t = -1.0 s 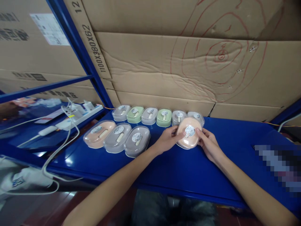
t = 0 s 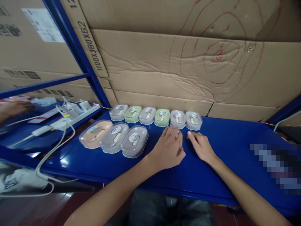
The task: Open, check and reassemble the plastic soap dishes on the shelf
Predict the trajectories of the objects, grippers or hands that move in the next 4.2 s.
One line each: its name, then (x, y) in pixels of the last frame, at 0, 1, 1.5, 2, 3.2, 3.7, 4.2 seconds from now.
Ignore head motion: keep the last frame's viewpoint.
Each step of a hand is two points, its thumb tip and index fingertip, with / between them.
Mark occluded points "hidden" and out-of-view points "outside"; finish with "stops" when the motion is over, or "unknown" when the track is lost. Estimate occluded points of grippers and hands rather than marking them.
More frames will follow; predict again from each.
pink soap dish with clear lid: (176, 139) (154, 140) (154, 140) (154, 143) stops
clear soap dish lid with sticker: (193, 118) (200, 122) (202, 123) (200, 124) (194, 128) (182, 135) (181, 134)
grey slotted soap dish tray: (193, 121) (199, 124) (201, 126) (200, 126) (188, 128) (180, 136) (179, 135)
cream soap dish base: hidden hidden hidden hidden (180, 142) (171, 143) hidden
left hand: (181, 148)/(183, 140) (165, 146)/(169, 134) (172, 146)/(169, 135) (199, 134)/(195, 119) (189, 124)/(182, 116) (168, 111)/(173, 117) (166, 114)/(176, 118)
right hand: (188, 132)/(189, 143) (195, 129)/(199, 122) (195, 129)/(205, 121) (197, 128)/(204, 119) (189, 135)/(192, 121) (178, 149)/(185, 126) (176, 149)/(185, 126)

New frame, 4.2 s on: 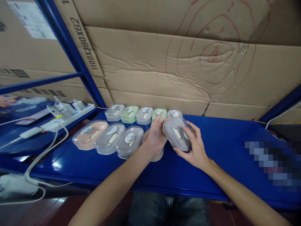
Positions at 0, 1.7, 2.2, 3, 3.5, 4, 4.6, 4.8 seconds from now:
clear soap dish lid with sticker: (179, 133) (207, 124) stops
grey slotted soap dish tray: (177, 134) (186, 142) (191, 137) (185, 134) (205, 126) (211, 123) (189, 133) (186, 135)
cream soap dish base: hidden (184, 140) (189, 136) (186, 135) (184, 135) (184, 135) stops
left hand: (164, 113)/(173, 118) (174, 127)/(186, 130) (180, 123)/(187, 123) (179, 124)/(188, 125) (174, 122)/(187, 124) (175, 122)/(188, 125) (176, 123)/(187, 122) (177, 124)/(188, 123)

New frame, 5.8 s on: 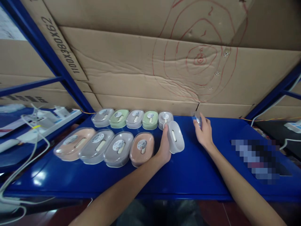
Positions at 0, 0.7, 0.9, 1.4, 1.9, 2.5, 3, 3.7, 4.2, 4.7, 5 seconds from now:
clear soap dish lid with sticker: (198, 121) (175, 133) (175, 134) (174, 136) (174, 134) (174, 134) (174, 135) (175, 135) (176, 134) (178, 131) (172, 148)
grey slotted soap dish tray: (175, 137) (171, 136) (172, 137) (171, 138) (171, 136) (171, 137) (171, 138) (171, 137) (174, 136) (178, 134) (171, 151)
left hand: (167, 123)/(176, 124) (166, 123)/(176, 125) (166, 124)/(176, 127) (166, 125)/(175, 127) (163, 123)/(174, 126) (165, 124)/(175, 126) (167, 125)/(175, 127) (170, 125)/(174, 125) (176, 126)/(175, 127) (174, 124)/(165, 114) (168, 152)/(165, 134)
right hand: (194, 121)/(198, 114) (175, 140)/(177, 122) (175, 140)/(177, 124) (175, 142)/(178, 125) (174, 143)/(178, 125) (178, 141)/(179, 124) (178, 141)/(179, 124) (177, 143)/(179, 125) (183, 129)/(181, 124) (184, 129)/(183, 131) (171, 139)/(180, 146)

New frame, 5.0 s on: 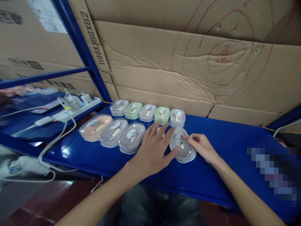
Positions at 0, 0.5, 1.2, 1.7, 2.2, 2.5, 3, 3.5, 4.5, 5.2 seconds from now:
clear soap dish lid with sticker: (182, 144) (174, 143) stops
grey slotted soap dish tray: (182, 147) (174, 146) stops
clear soap dish lid with sticker: (177, 116) (177, 116) (186, 119) (193, 120) (206, 118) (201, 123) (212, 125) (216, 122) hidden hidden
grey slotted soap dish tray: (177, 119) (177, 119) (185, 123) (192, 122) (204, 120) (200, 126) (202, 127) (202, 127) (211, 124) (223, 122)
left hand: (179, 147)/(176, 130) (173, 161)/(172, 137) (171, 160)/(173, 139) (230, 144)/(224, 125) unknown
right hand: (182, 136)/(189, 145) (180, 137)/(188, 155) (186, 124)/(190, 121) (196, 129)/(200, 120) (206, 121)/(205, 120) (202, 127)/(204, 121) (210, 120)/(205, 116) (209, 124)/(214, 114) (210, 118)/(207, 115) (233, 114)/(212, 114)

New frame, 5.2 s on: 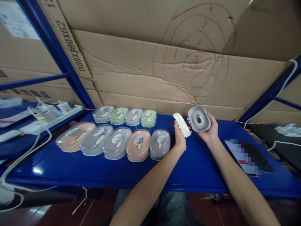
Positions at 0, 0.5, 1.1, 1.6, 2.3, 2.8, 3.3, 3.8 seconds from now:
clear soap dish lid with sticker: hidden hidden (200, 127) (200, 127) (194, 123) (196, 122) (183, 123) (182, 124)
grey slotted soap dish tray: (199, 119) (188, 123) (183, 124) (184, 124) (185, 127) (184, 127) (180, 126) (179, 126)
left hand: (175, 121)/(185, 119) (175, 121)/(184, 117) (177, 122)/(185, 119) (180, 121)/(185, 118) (179, 120)/(182, 118) (178, 119)/(181, 118) (176, 120)/(180, 117) (178, 120)/(179, 118)
right hand: (208, 112)/(193, 113) (188, 119)/(187, 115) (184, 123)/(181, 117) (185, 121)/(182, 117) (191, 124)/(195, 118) (191, 121)/(195, 119) (184, 124)/(182, 116) (185, 122)/(182, 116)

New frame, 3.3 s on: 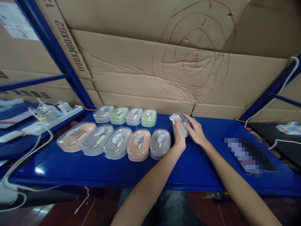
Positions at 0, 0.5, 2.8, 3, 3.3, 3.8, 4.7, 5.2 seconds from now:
clear soap dish lid with sticker: (183, 122) (182, 123) (187, 123) (190, 123) (192, 126) (194, 126) (180, 141) (181, 142)
grey slotted soap dish tray: (180, 125) (179, 125) (184, 124) (188, 124) (190, 127) (193, 128) (180, 144) (181, 146)
left hand: (176, 119)/(180, 117) (178, 119)/(179, 117) (190, 120)/(186, 118) (192, 121)/(189, 119) (192, 122)/(187, 123) (193, 120)/(190, 124) (150, 160)/(162, 140) (135, 153)/(161, 143)
right hand: (184, 123)/(182, 115) (185, 121)/(182, 115) (189, 116)/(186, 120) (191, 116)/(188, 121) (191, 118)/(189, 121) (194, 118)/(194, 121) (178, 132)/(181, 135) (178, 133)/(180, 136)

